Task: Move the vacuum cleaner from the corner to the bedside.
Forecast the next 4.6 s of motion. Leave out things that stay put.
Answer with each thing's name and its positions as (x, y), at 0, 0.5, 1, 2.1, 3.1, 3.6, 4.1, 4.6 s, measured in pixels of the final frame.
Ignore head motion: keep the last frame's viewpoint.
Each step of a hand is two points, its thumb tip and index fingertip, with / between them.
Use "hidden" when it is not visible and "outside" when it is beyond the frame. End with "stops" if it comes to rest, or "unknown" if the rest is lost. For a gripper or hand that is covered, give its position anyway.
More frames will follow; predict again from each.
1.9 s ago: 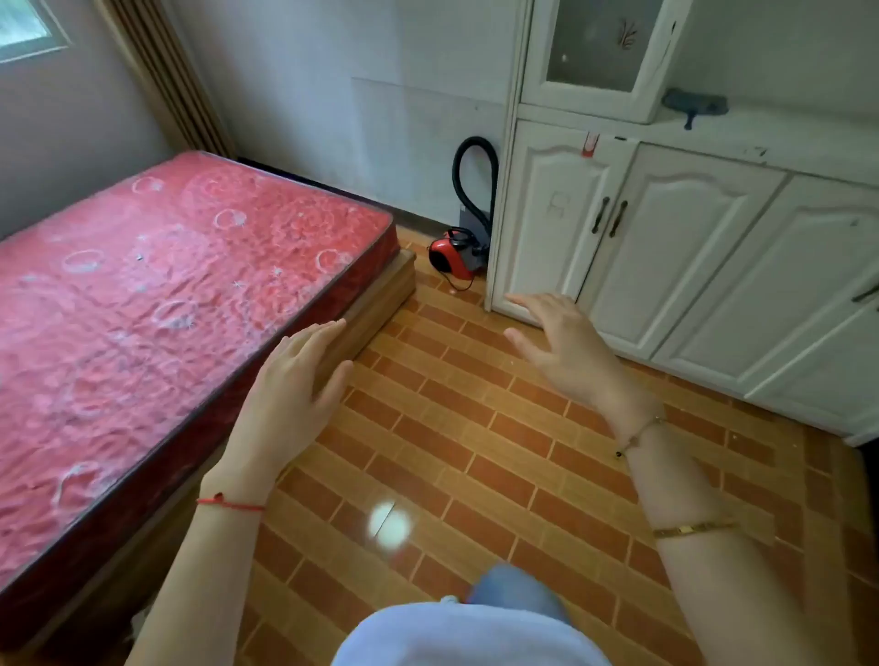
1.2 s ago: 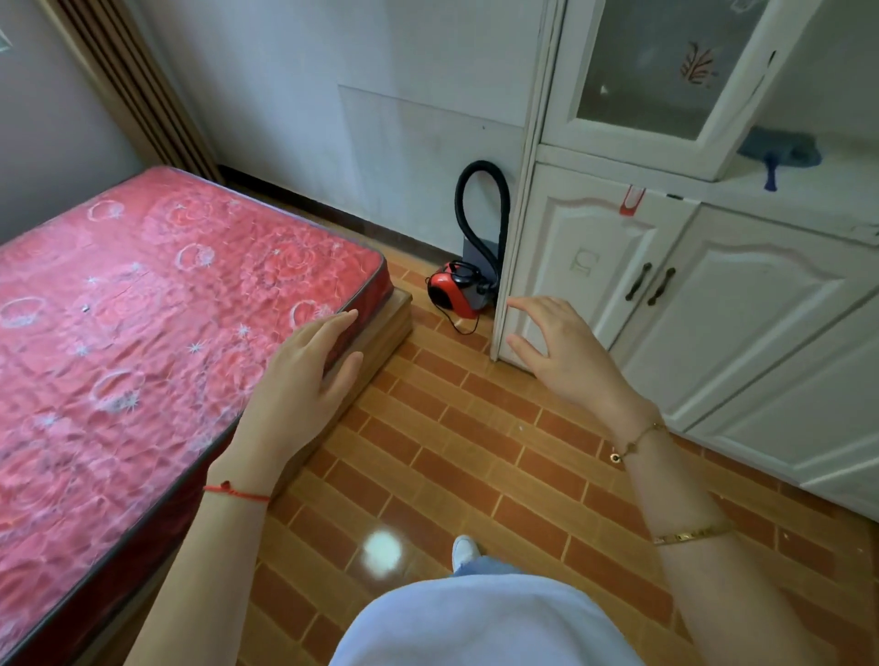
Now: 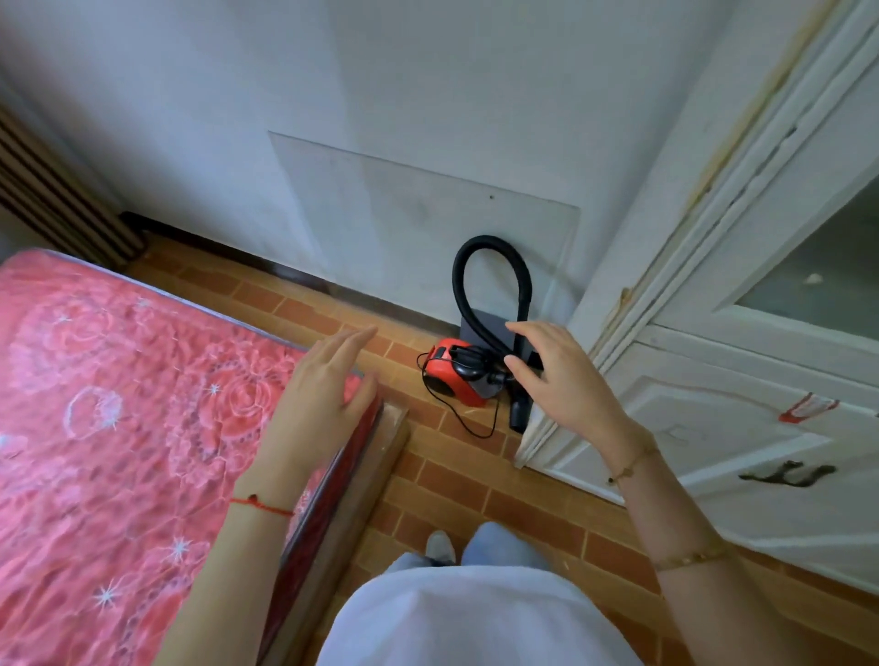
red and black vacuum cleaner: (463, 371) (463, 371) (463, 371) (463, 371) (465, 372) (462, 379) (446, 367) (424, 340)
black vacuum hose and wand: (523, 310) (523, 310) (523, 310) (528, 331) (526, 329) (522, 327) (515, 284) (504, 225)
black power plug with cord: hidden hidden hidden hidden (489, 346) (487, 348) (476, 317) (453, 269)
left hand: (374, 373)/(375, 328) (419, 285)/(424, 255) (432, 294)/(433, 276) (460, 367)/(467, 344) (470, 360)/(470, 353) (459, 363)/(463, 357) (445, 343)/(452, 330) (416, 308)/(419, 295)
right hand: (509, 355)/(509, 322) (513, 297)/(518, 275) (514, 291)/(529, 279) (499, 356)/(522, 345) (506, 349)/(515, 345) (506, 345)/(513, 339) (499, 308)/(506, 298) (484, 251)/(494, 239)

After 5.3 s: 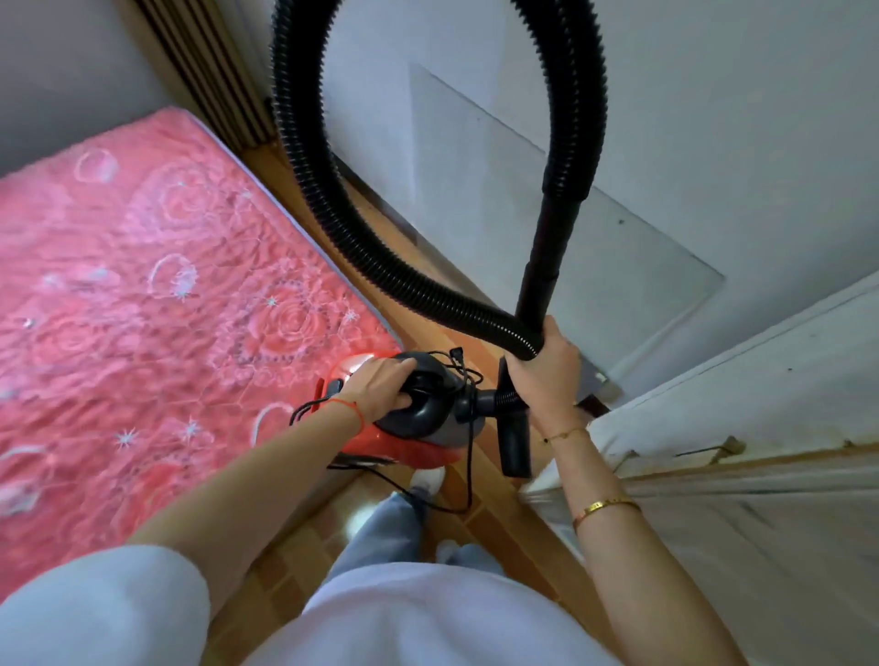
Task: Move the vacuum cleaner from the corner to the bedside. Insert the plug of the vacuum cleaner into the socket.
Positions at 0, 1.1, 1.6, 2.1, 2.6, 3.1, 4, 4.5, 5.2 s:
red and black vacuum cleaner: (415, 408) outside outside outside outside outside outside outside outside
black vacuum hose and wand: (541, 275) outside outside outside outside outside outside outside outside
black power plug with cord: (456, 356) outside outside outside outside outside outside outside outside
left hand: (404, 394)/(406, 369) outside outside outside outside outside outside outside outside
right hand: (508, 344)/(520, 325) outside outside outside outside outside outside outside outside

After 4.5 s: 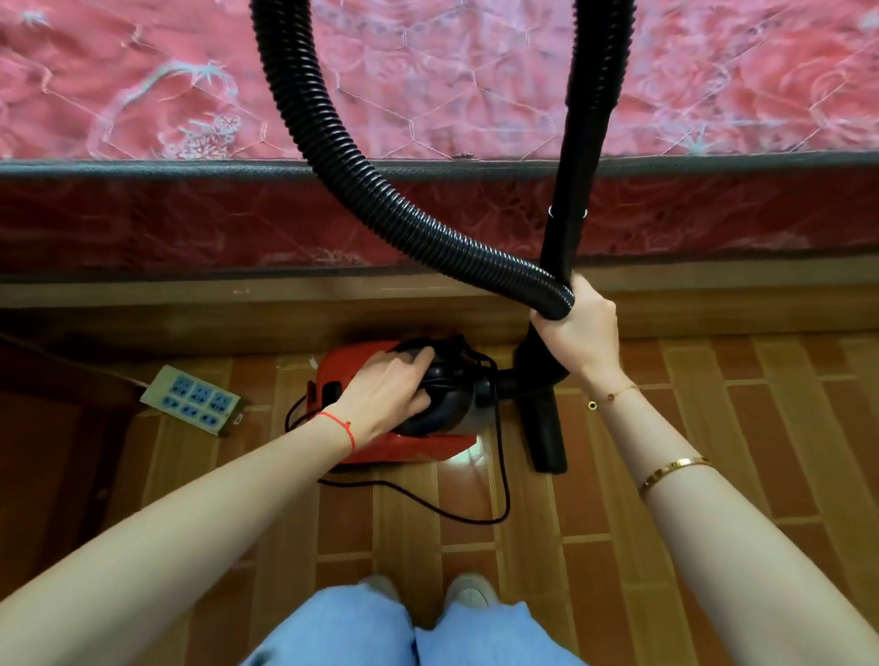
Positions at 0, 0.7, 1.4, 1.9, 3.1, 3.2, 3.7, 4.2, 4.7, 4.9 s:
black vacuum hose and wand: (563, 233) (541, 224) (539, 231) stops
black power plug with cord: (456, 343) (434, 359) (378, 354) (263, 383) (166, 407) (157, 422) (165, 425) (183, 420) (189, 418) (191, 418)
left hand: (425, 385)/(431, 350) (427, 370)/(424, 361) (387, 346)/(385, 347) (231, 367)/(224, 369) (145, 429)/(143, 410) unknown
right hand: (537, 308)/(547, 288) (475, 321)/(560, 222) (430, 308)/(443, 241) (294, 340)/(285, 299) (161, 382)/(174, 379) (152, 390)/(164, 390) (141, 404)/(145, 402) (181, 403)/(180, 403) (195, 410)/(179, 415) (197, 407)/(180, 409)

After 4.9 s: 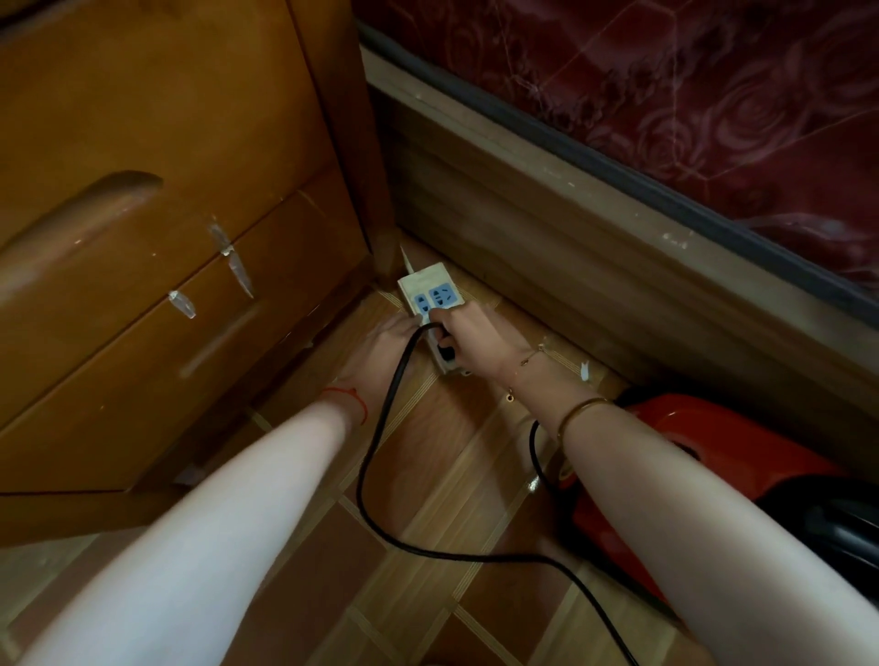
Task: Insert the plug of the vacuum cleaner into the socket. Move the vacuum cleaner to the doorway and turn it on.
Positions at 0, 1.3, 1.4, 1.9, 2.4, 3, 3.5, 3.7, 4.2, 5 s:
red and black vacuum cleaner: (728, 501) (728, 501) (728, 501) (728, 501) (706, 529) (711, 539) (742, 597) outside hidden hidden
black power plug with cord: (446, 349) hidden hidden hidden hidden hidden (686, 443) (686, 443) hidden hidden
left hand: (357, 386)/(356, 392) outside outside outside outside outside outside outside unknown
right hand: (453, 340)/(436, 329) outside unknown

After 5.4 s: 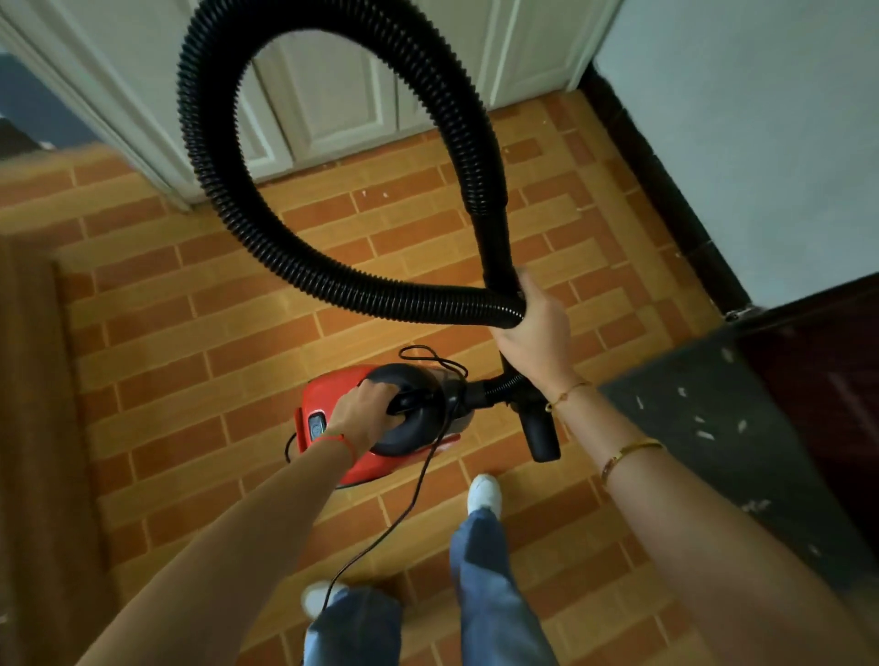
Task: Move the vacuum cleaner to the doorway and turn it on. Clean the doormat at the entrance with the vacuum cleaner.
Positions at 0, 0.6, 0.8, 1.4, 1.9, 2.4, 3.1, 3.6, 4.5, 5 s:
red and black vacuum cleaner: (385, 417) (471, 376) (470, 373) (468, 379) (467, 382) (471, 380) (462, 387) stops
black vacuum hose and wand: (497, 261) (581, 271) (578, 289) (562, 313) (560, 316) (561, 315) (547, 321) (545, 318) (552, 296) (554, 302)
left hand: (399, 410)/(396, 398) (492, 376)/(483, 369) (486, 376)/(480, 368) (477, 383)/(476, 376) (476, 385)/(475, 377) (476, 384)/(472, 365) (444, 404)/(429, 374) (440, 407)/(426, 375) (453, 328)/(446, 303) (478, 265)/(457, 224)
right hand: (492, 306)/(496, 272) (576, 302)/(582, 276) (570, 315)/(577, 292) (551, 333)/(559, 320) (544, 335)/(555, 326) (533, 340)/(556, 318) (520, 342)/(545, 319) (518, 345)/(542, 321) (542, 294)/(547, 287) (542, 299)/(546, 291)

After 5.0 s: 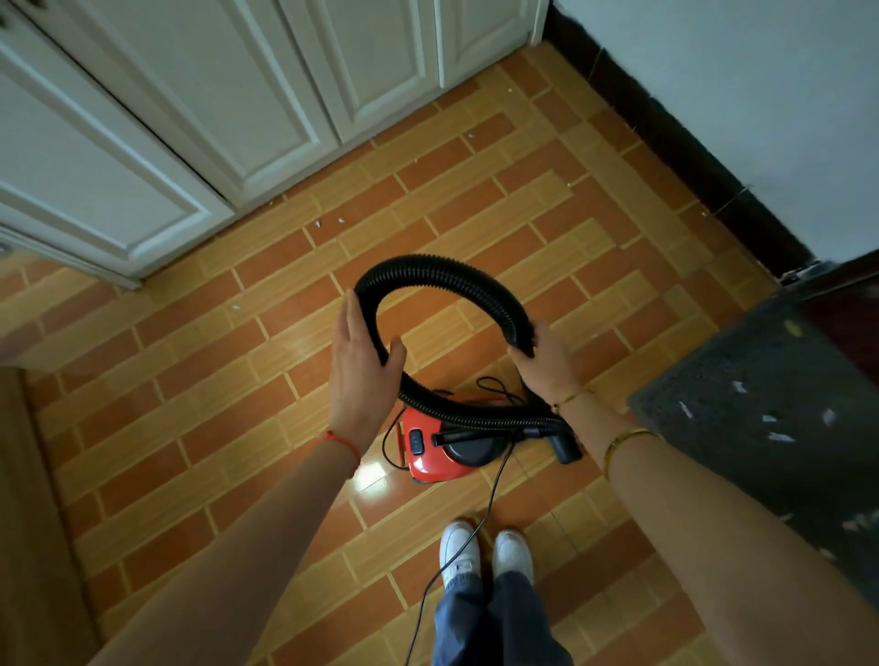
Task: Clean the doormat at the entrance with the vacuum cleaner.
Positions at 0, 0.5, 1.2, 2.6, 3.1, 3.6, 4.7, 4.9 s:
black vacuum hose and wand: (526, 350) (520, 362) (526, 411) (796, 460) (809, 460) (782, 497) (820, 485) (844, 473)
left hand: (396, 334)/(352, 284) (444, 330)/(454, 261) (511, 420)/(496, 407) (806, 476)/(800, 469) (828, 473)/(819, 461) (799, 520)/(776, 502) (819, 492)/(796, 479) (846, 479)/(841, 482)
right hand: (510, 346)/(515, 331) (510, 365)/(516, 349) (524, 420)/(521, 396) (768, 462)/(764, 451) (786, 456)/(786, 462) (767, 495)/(755, 484) (797, 495)/(778, 465) (823, 472)/(806, 461)

